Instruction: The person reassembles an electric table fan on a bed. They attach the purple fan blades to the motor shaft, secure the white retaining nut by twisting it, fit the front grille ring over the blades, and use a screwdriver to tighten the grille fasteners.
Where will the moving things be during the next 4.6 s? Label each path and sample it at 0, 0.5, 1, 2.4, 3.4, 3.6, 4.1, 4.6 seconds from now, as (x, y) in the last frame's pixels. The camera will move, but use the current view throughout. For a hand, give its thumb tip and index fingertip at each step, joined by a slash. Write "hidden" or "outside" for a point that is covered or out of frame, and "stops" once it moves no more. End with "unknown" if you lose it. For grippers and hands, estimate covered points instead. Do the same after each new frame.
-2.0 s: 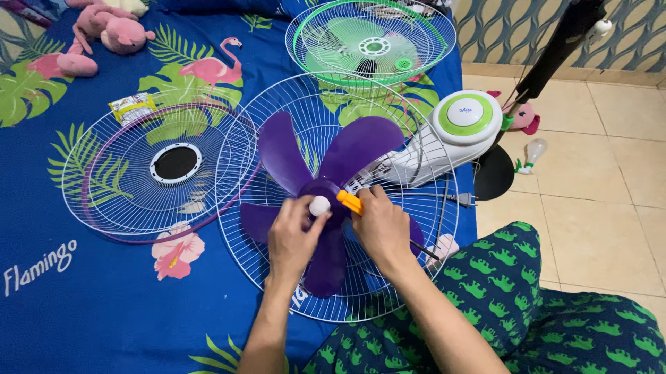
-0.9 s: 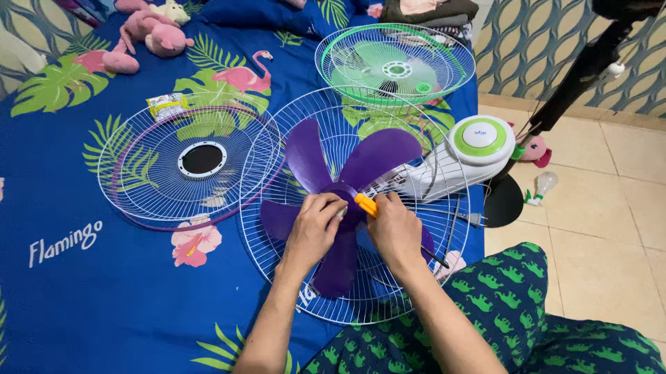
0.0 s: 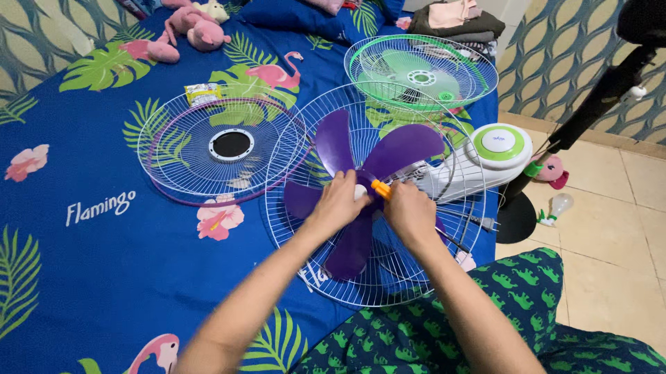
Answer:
orange-handled screwdriver: (383, 190) (379, 191) (378, 191) (380, 200) (365, 183) (367, 181) (373, 170) (493, 123)
white front grille with black badge: (231, 144) (231, 144) (231, 144) (231, 144) (231, 144) (228, 139) (147, 23) (285, 35)
left hand: (368, 199)/(354, 180) (348, 200)/(361, 184) (362, 202)/(354, 190) (363, 205)/(361, 189) (208, 168)/(213, 180) (207, 182)/(199, 179) (151, 135)/(134, 128) (223, 136)/(214, 121)
right hand: (389, 198)/(397, 195) (393, 198)/(395, 197) (393, 195)/(397, 196) (395, 208)/(398, 204) (362, 188)/(369, 178) (364, 186)/(372, 180) (368, 174)/(375, 171) (477, 108)/(458, 112)

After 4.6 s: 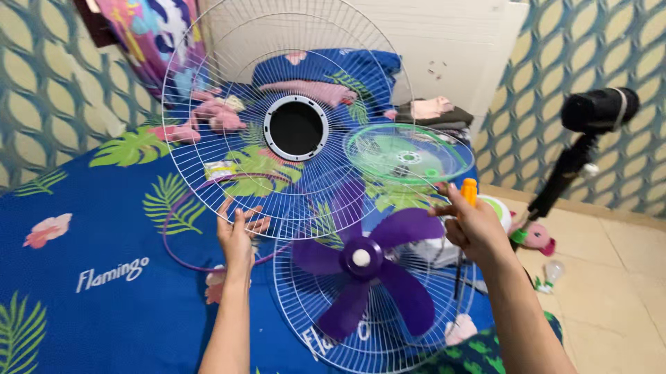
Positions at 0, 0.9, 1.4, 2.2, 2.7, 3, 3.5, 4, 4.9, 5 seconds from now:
orange-handled screwdriver: (468, 197) (383, 238) (343, 253) (343, 265) (349, 268) (355, 258) (389, 210) (471, 192) (487, 198) (492, 194)
white front grille with black badge: (296, 128) (209, 197) (122, 266) (124, 277) stops
purple grille ring: (234, 222) (234, 222) (234, 222) (242, 216) (247, 207) (228, 127) (292, 86) (337, 185) (359, 203) (366, 213)
left hand: (238, 207)/(231, 195) (151, 277)/(150, 274) (112, 335)/(116, 332) (247, 256)/(250, 254) (261, 232)/(266, 227) (254, 145)/(248, 137) (246, 150)/(243, 136) (287, 235)/(298, 224) (338, 292)/(358, 274) (352, 303)/(369, 282)
right hand: (453, 186)/(439, 189) (364, 243)/(366, 251) (327, 263)/(330, 266) (328, 275)/(331, 281) (335, 279)/(337, 283) (341, 270)/(342, 272) (370, 212)/(366, 214) (456, 179)/(438, 183) (462, 194)/(459, 197) (464, 193)/(461, 195)

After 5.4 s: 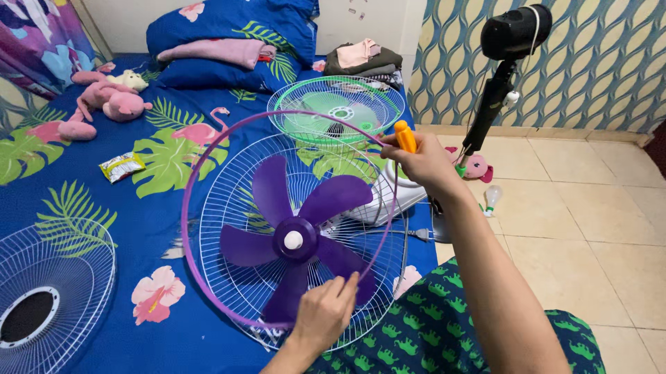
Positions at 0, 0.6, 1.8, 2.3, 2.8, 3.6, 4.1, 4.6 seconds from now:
orange-handled screwdriver: (406, 140) (410, 143) (403, 154) (404, 193) (367, 131) (384, 209) (381, 202) (380, 213)
purple fan blades: (296, 239) (296, 239) (296, 239) (296, 239) (281, 204) (276, 212) stops
purple grille ring: (289, 218) (315, 234) (309, 233) (309, 232) (297, 208) (292, 207) (288, 203) (287, 205)
white fan body with rear grille: (379, 203) (379, 203) (379, 203) (379, 203) (356, 185) (351, 178) stops
left hand: (356, 293)/(357, 273) (204, 204)/(194, 194) (209, 210)/(209, 199) (211, 255)/(211, 257) (214, 252)/(221, 256) (212, 256)/(214, 258) (262, 314)/(267, 316) (271, 322)/(273, 321)
right hand: (385, 152)/(382, 148) (391, 153)/(387, 147) (382, 164)/(382, 158) (399, 211)/(407, 210) (353, 146)/(363, 149) (364, 228)/(374, 216) (359, 216)/(368, 207) (358, 232)/(371, 224)

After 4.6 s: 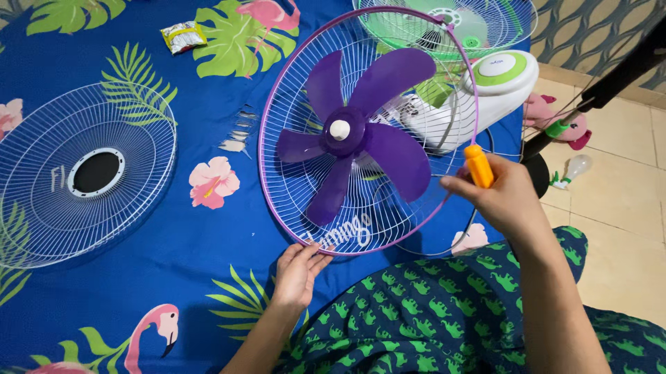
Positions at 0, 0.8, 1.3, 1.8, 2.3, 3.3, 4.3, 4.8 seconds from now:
orange-handled screwdriver: (479, 168) (470, 175) (472, 172) (471, 171) (475, 173) (472, 177) (436, 159) (405, 164)
white fan body with rear grille: (447, 114) (448, 115) (448, 116) (450, 116) (451, 117) (451, 119) (446, 119) (429, 121)
left hand: (313, 244)/(314, 244) (309, 243)/(313, 244) (287, 230)/(291, 228) (288, 230)/(292, 230) (289, 233)/(293, 231) (287, 234)/(291, 232) (177, 200)/(187, 200) (110, 197)/(124, 196)
right hand: (443, 184)/(461, 179) (437, 193)/(458, 187) (443, 183)/(453, 188) (442, 180)/(450, 185) (447, 190)/(457, 196) (443, 187)/(457, 185) (416, 169)/(442, 143) (387, 176)/(407, 158)

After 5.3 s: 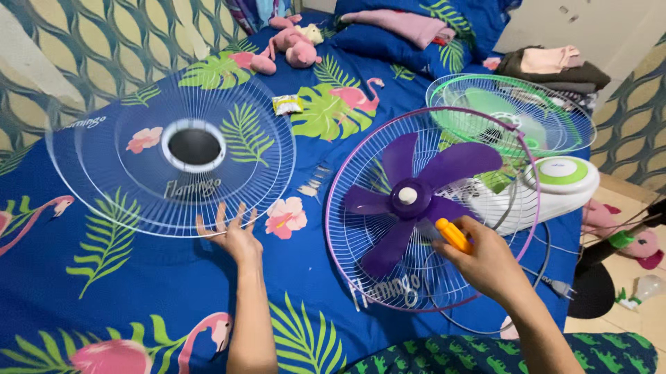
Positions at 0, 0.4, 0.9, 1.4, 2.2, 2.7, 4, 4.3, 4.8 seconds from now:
orange-handled screwdriver: (454, 236) (490, 198) (544, 198) (548, 214) (587, 238) (570, 248) (562, 262) (554, 261) (565, 260)
white front grille with black badge: (194, 145) (298, 54) (366, 129) (380, 146) (402, 165) (397, 174) (394, 176) (390, 178) (393, 184)
left hand: (234, 216)/(199, 213) (248, 169)/(240, 159) (295, 208)/(266, 189) (278, 198)/(262, 174) (327, 222)/(333, 220) (324, 229)/(324, 223) (321, 228)/(327, 225) (317, 228)/(323, 226) (320, 233)/(326, 227)
right hand: (433, 245)/(451, 235) (467, 199)/(458, 199) (588, 168)/(509, 170) (530, 200)/(520, 192) (558, 231)/(550, 219) (538, 239)/(533, 227) (533, 249)/(524, 237) stops

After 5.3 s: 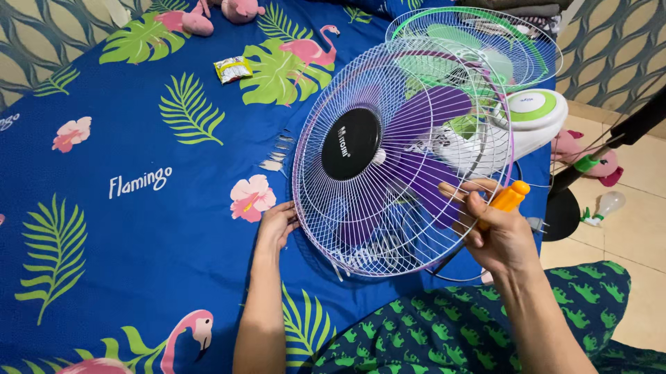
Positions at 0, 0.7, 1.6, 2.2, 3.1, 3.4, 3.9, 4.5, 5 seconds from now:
orange-handled screwdriver: (507, 201) (491, 198) (495, 209) (476, 210) (460, 207) (455, 206) (460, 213) (458, 233) (464, 226)
purple fan blades: (385, 160) (372, 159) (368, 166) (368, 166) (362, 167) (362, 165) (365, 164) (375, 153) (381, 146)
white front grille with black badge: (351, 143) (345, 148) (332, 152) (324, 153) (313, 150) (315, 149) (320, 147) (342, 134) (353, 127)
purple grille ring: (403, 163) (387, 166) (370, 172) (367, 171) (361, 169) (362, 168) (365, 165) (392, 153) (402, 144)
white fan body with rear grille: (475, 148) (465, 150) (451, 151) (446, 154) (442, 154) (443, 153) (447, 150) (471, 141) (480, 132)
left hand: (296, 207)/(303, 199) (287, 211)/(292, 203) (272, 208)/(269, 197) (417, 235)/(399, 202) (402, 230)/(384, 205) (403, 228)/(386, 202) (392, 230)/(378, 196) (339, 272)/(340, 268) (352, 259)/(355, 252)
right hand: (476, 195)/(470, 186) (453, 206)/(476, 220) (454, 215)/(458, 214) (445, 213)/(448, 212) (424, 211)/(431, 210) (420, 211)/(431, 210) (420, 217)/(440, 216) (422, 243)/(444, 241) (432, 241)/(457, 220)

